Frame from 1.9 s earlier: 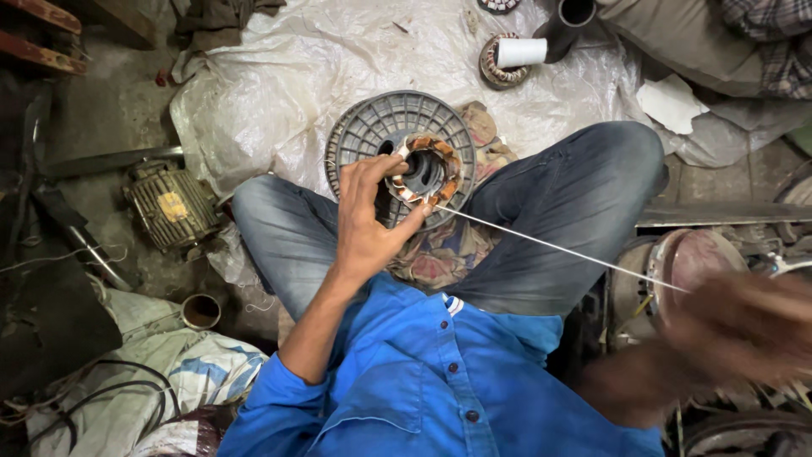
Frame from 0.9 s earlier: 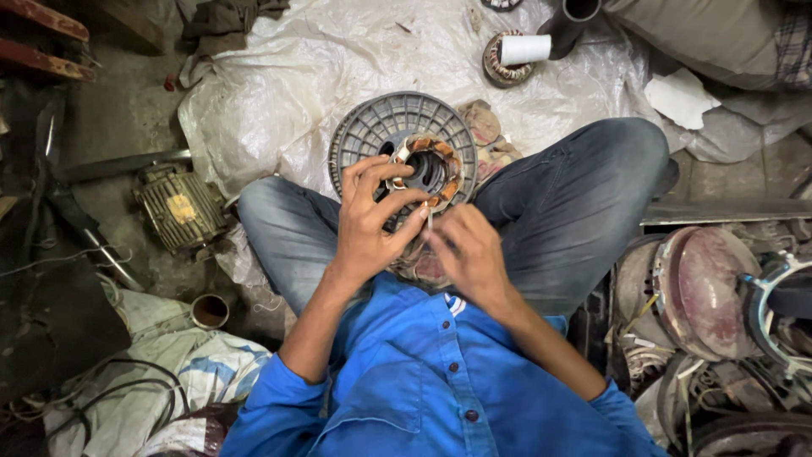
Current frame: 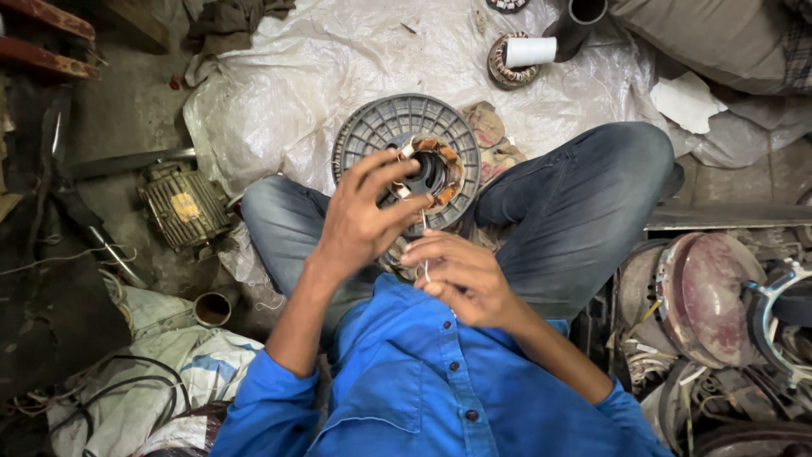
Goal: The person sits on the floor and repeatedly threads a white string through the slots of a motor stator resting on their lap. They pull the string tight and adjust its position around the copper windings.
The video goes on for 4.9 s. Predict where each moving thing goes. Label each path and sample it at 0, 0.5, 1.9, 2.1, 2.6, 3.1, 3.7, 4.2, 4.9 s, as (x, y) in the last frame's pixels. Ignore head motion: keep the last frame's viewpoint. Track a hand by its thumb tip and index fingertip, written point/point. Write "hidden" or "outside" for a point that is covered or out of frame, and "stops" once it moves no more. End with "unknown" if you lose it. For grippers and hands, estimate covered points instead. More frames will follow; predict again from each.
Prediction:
white string: (425, 248) (455, 237) (431, 222) (433, 222) (431, 223) (432, 220) (427, 217) (425, 221) (438, 255)
left hand: (415, 220)/(423, 202) (430, 260)/(428, 251) (413, 223)/(409, 216) (416, 219)/(411, 212) (404, 231)/(413, 218) (406, 236)/(426, 215) (409, 221)/(412, 210) (406, 238)/(410, 221) (438, 289)/(443, 283)
right hand: (424, 288)/(423, 283) (506, 225)/(497, 211) (449, 224)/(455, 213) (466, 200)/(471, 194) (464, 176)/(466, 172) (462, 168)/(463, 163) (439, 173)/(439, 166) (456, 208)/(459, 177) (437, 289)/(418, 260)

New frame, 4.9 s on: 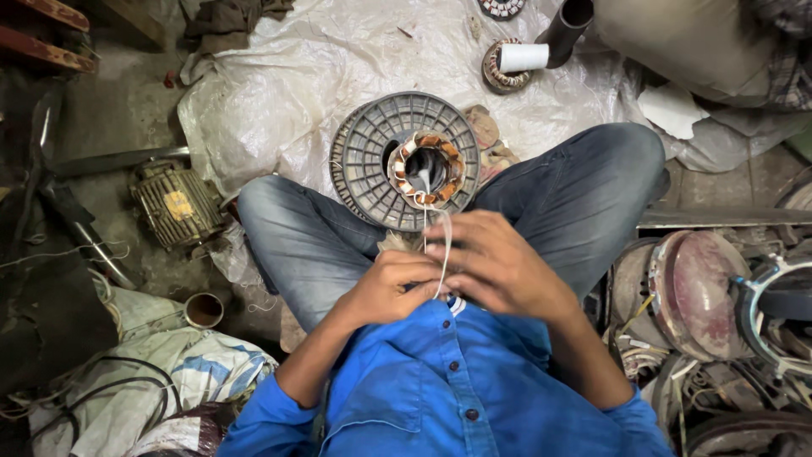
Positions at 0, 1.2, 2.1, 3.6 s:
white string: (444, 251) (422, 186) (420, 174) (431, 237)
left hand: (442, 286)/(448, 280) (409, 187)/(408, 159) (424, 212)/(427, 198) (427, 222)/(428, 194)
right hand: (443, 285)/(426, 256) (433, 223)/(434, 213) (429, 186)/(435, 176) (433, 267)/(435, 250)

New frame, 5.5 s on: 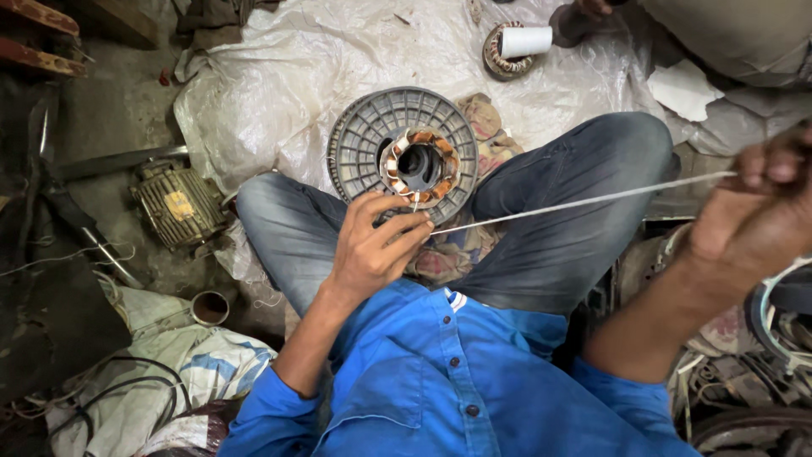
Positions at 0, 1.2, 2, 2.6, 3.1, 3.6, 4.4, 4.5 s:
white string: (558, 208) (438, 214) (439, 218) (434, 212) (415, 271) (426, 283) (389, 275) (390, 275)
left hand: (422, 243)/(427, 228) (418, 225)/(405, 184) (416, 217)/(415, 196) (411, 227)/(416, 212) (379, 431)/(389, 420) (375, 375)/(393, 384) (419, 221)/(420, 203) (425, 214)/(427, 196)
right hand: outside (473, 184)/(480, 182) (461, 187)/(468, 181) (450, 189)/(452, 161) (441, 229)/(439, 203) (443, 177)/(450, 160) (391, 309)/(373, 298) (390, 310)/(372, 298)

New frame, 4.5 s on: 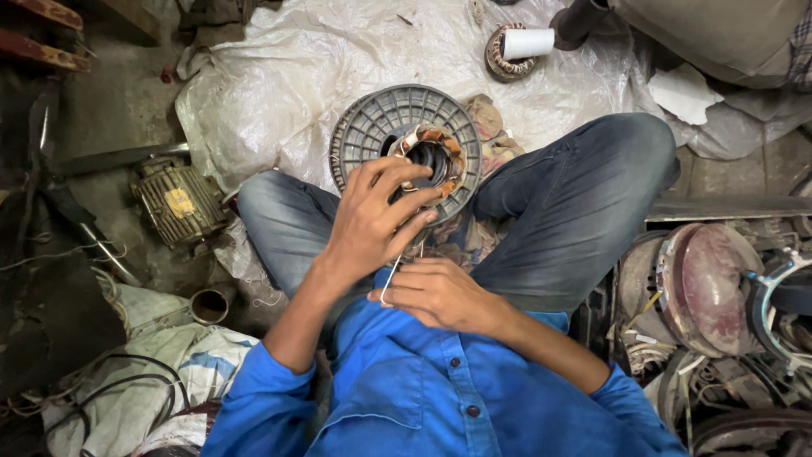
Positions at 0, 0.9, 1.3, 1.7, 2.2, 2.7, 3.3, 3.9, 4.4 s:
white string: (392, 273) (418, 238) (437, 268) (471, 236) (545, 226) (435, 224) (431, 229) (440, 221) (421, 206)
left hand: (428, 212)/(430, 193) (425, 210)/(422, 185) (436, 238)/(437, 225) (442, 260)/(439, 247) (442, 264)/(442, 250) (440, 238)/(432, 215) (424, 269)/(415, 253) (430, 232)/(429, 227) (425, 214)/(414, 216)
right hand: (391, 307)/(373, 295) (391, 307)/(387, 295) (451, 298)/(448, 289) (536, 206)/(524, 206) (752, 148)/(788, 115) (448, 227)/(453, 211) (475, 197)/(487, 193) (470, 212)/(481, 210) (465, 168)/(474, 166)

